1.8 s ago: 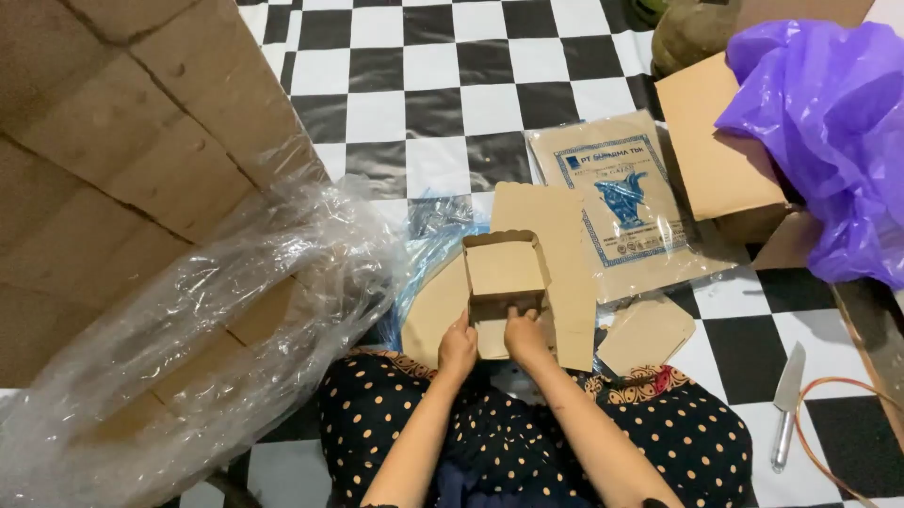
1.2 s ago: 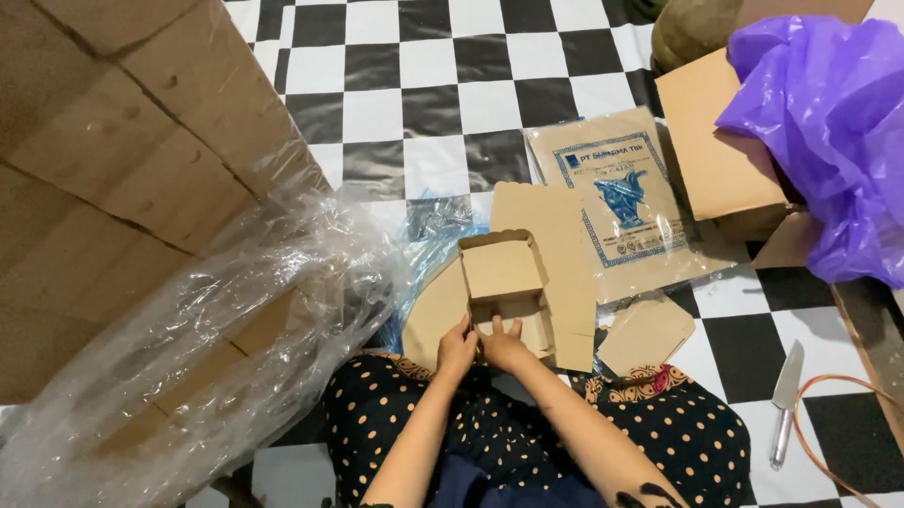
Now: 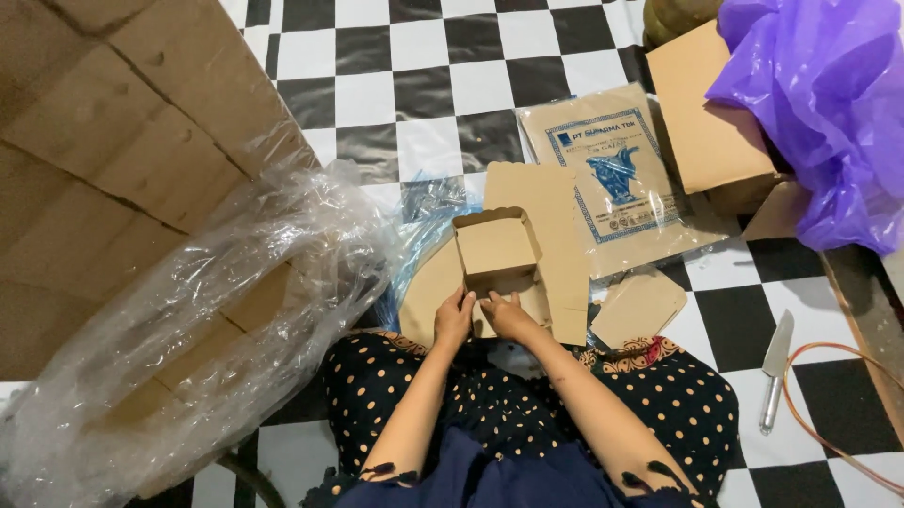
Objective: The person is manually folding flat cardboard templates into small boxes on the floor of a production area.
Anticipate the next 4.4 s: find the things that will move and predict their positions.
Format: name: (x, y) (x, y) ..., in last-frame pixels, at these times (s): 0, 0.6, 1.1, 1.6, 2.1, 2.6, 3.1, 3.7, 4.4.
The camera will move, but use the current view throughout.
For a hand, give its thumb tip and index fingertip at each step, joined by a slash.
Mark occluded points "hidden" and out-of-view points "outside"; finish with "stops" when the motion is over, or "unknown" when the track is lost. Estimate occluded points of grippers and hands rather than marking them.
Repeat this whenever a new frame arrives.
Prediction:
small brown cardboard box: (499, 271) (503, 269) (503, 270) (501, 266) (503, 263) (510, 275) (514, 308) (512, 311) (514, 274)
left hand: (472, 293)/(462, 286) (523, 317)/(531, 311) (502, 310)/(509, 301) (490, 313)/(499, 295) (469, 249)/(438, 245) (455, 276)/(466, 257) (469, 298)/(482, 282) (482, 326)/(472, 323) (489, 293)/(476, 298)
right hand: (495, 315)/(481, 301) (537, 290)/(527, 278) (521, 305)/(522, 294) (522, 295)/(525, 294) (534, 245)/(543, 238) (546, 257)/(545, 253) (542, 293)/(549, 265) (554, 319)/(562, 312) (550, 293)/(557, 282)

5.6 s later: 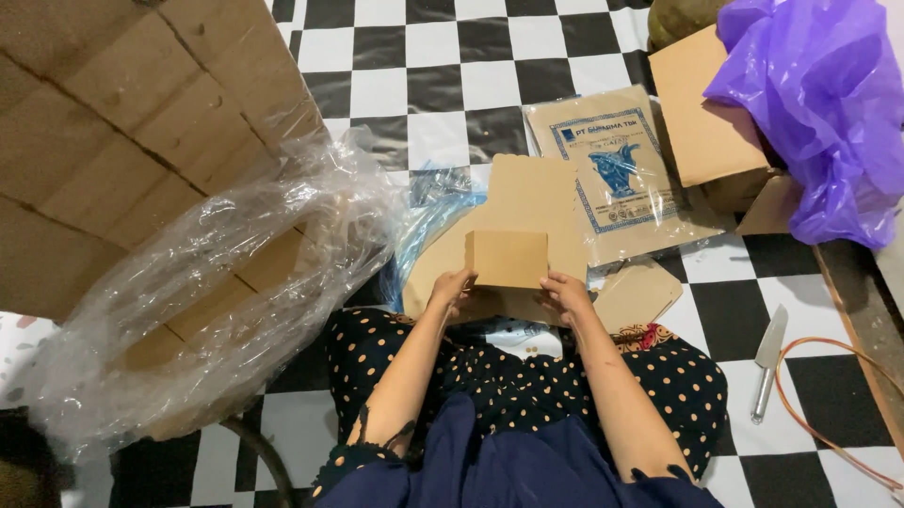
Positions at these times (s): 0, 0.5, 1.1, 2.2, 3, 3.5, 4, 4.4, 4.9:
small brown cardboard box: (507, 260) (506, 257) (502, 256) (501, 252) (499, 251) (495, 246) (497, 247) (503, 247) (507, 260)
left hand: (479, 276)/(476, 282) (477, 274)/(471, 281) (473, 273)/(467, 280) (471, 264)/(465, 268) (470, 264)/(462, 268) (470, 262)/(461, 265) (467, 264)/(463, 249) (471, 260)/(465, 241) (460, 243)/(468, 238)
right hand: (535, 276)/(547, 271) (532, 272)/(542, 266) (537, 270)/(540, 265) (534, 263)/(538, 266) (534, 259)/(540, 262) (530, 257)/(538, 260) (527, 259)/(527, 244) (526, 254)/(534, 227) (523, 298)/(552, 261)

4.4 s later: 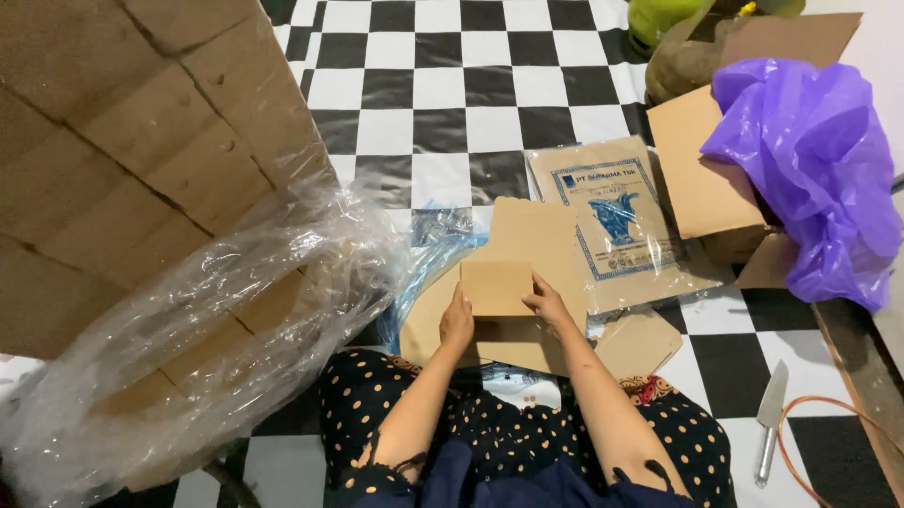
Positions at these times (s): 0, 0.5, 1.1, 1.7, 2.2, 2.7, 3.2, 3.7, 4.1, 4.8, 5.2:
small brown cardboard box: (497, 288) (501, 304) (538, 304) (439, 331) (250, 335) (155, 364) (190, 361) (158, 400) (154, 404) (144, 420) (121, 427)
large clear plastic bag: (209, 341) (209, 341) (209, 341) (209, 341) (209, 341) (187, 338) (189, 347) (258, 321) (261, 321) (254, 307) (241, 328)
left hand: (465, 299)/(460, 280) (455, 284)/(463, 279) (514, 312)/(482, 277) (398, 376)/(411, 386) (102, 440)/outside (39, 442)/outside (23, 465)/outside (25, 501)/(104, 440) (98, 450)/(25, 458) (94, 384)/(99, 380) outside/(2, 466)
right hand: (520, 296)/(528, 268) (515, 344)/(544, 307) (555, 353)/(590, 332) (482, 350)/(481, 289) (260, 289)/(282, 289) (146, 342)/(152, 310) (175, 335)/(187, 327) (181, 396)/(185, 399) (182, 416)/(154, 371) (173, 439)/(186, 416) (194, 448)/(132, 385)

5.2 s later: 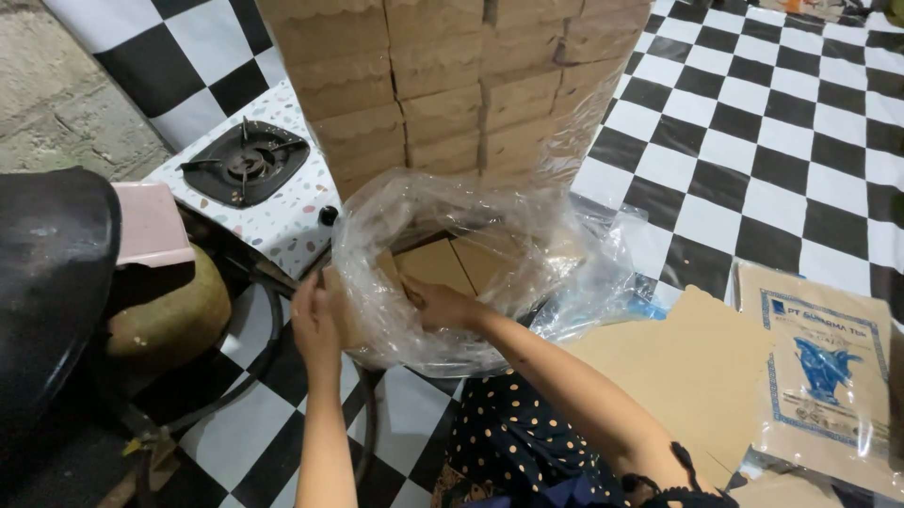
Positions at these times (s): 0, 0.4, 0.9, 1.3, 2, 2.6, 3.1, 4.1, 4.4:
large clear plastic bag: (466, 272) (462, 277) (433, 277) (428, 279) (395, 296) (406, 298) stops
flat cardboard box template: (678, 374) (678, 374) (678, 374) (678, 374) (678, 374) (697, 388) (695, 385) (695, 382) (708, 379)
left hand: (319, 290)/(322, 275) (362, 305)/(348, 284) (470, 414)/(464, 405) (518, 255)/(498, 241) (564, 325)/(563, 319) (609, 397)/(601, 364) (601, 391)/(604, 381) (618, 404)/(611, 376) (618, 398)/(616, 368)
right hand: (412, 336)/(393, 270) (399, 315)/(399, 278) (501, 271)/(500, 228) (488, 301)/(484, 292) (682, 428)/(670, 411) (718, 487)/(728, 483) (726, 501)/(732, 486) (720, 489)/(723, 483) (690, 468)/(711, 458)

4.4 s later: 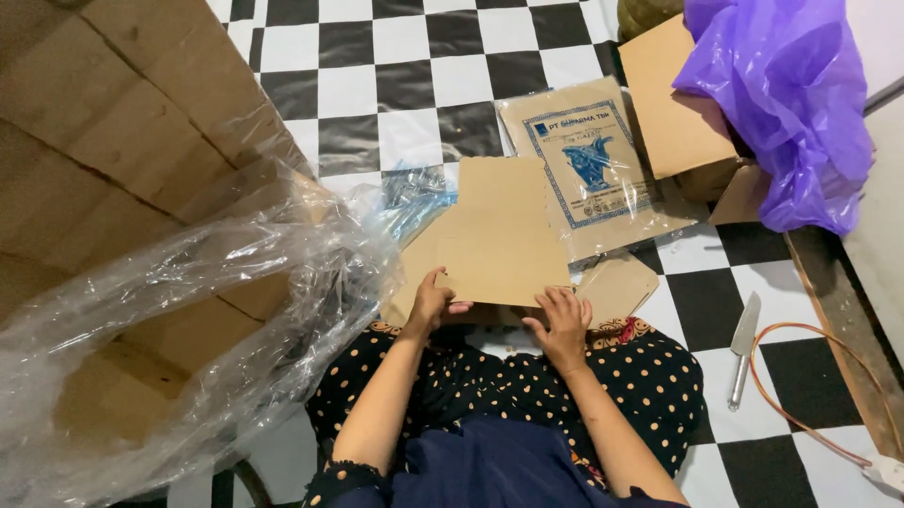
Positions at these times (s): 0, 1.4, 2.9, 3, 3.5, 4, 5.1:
left hand: (453, 294)/(442, 267) (450, 307)/(462, 310) (458, 280)/(457, 272) (490, 305)/(497, 290) (490, 315)/(498, 293) (476, 297)/(471, 271) (509, 294)/(503, 268)
right hand: (523, 317)/(535, 297) (522, 311)/(516, 309) (545, 271)/(557, 277) (548, 269)/(560, 275) (500, 315)/(497, 292) (521, 310)/(520, 280) (563, 307)/(570, 289)

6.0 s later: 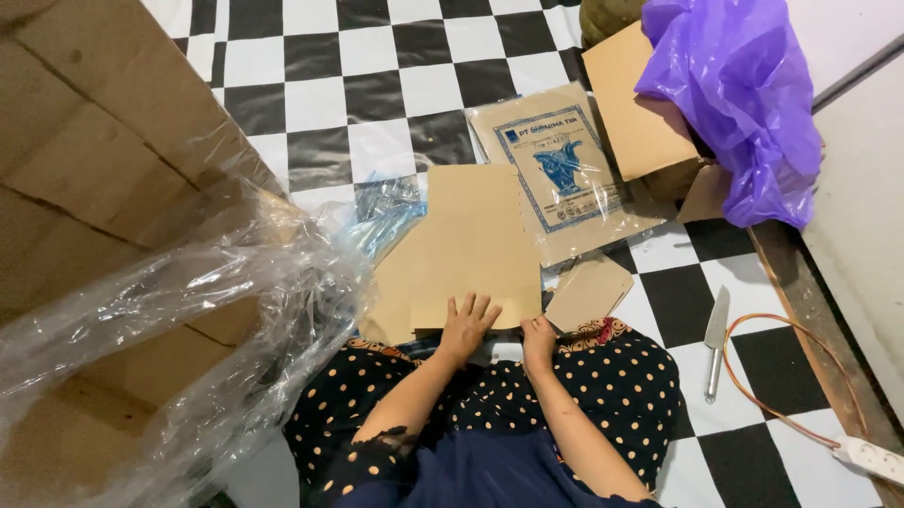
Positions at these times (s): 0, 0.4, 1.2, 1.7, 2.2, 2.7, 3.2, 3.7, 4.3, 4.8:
left hand: (486, 323)/(499, 310) (490, 336)/(484, 292) (429, 320)/(405, 299) (472, 331)/(448, 303) (473, 362)/(447, 306) (478, 355)/(465, 298) (471, 356)/(459, 308) (473, 328)/(494, 305) (491, 326)/(495, 301) (482, 319)/(491, 311)
right hand: (523, 320)/(524, 318) (503, 334)/(494, 301) (497, 313)/(501, 294) (495, 311)/(499, 295) (490, 331)/(487, 302) (485, 329)/(473, 298) (491, 311)/(500, 309) (505, 308)/(508, 301) (523, 304)/(527, 298) (510, 306)/(514, 305)

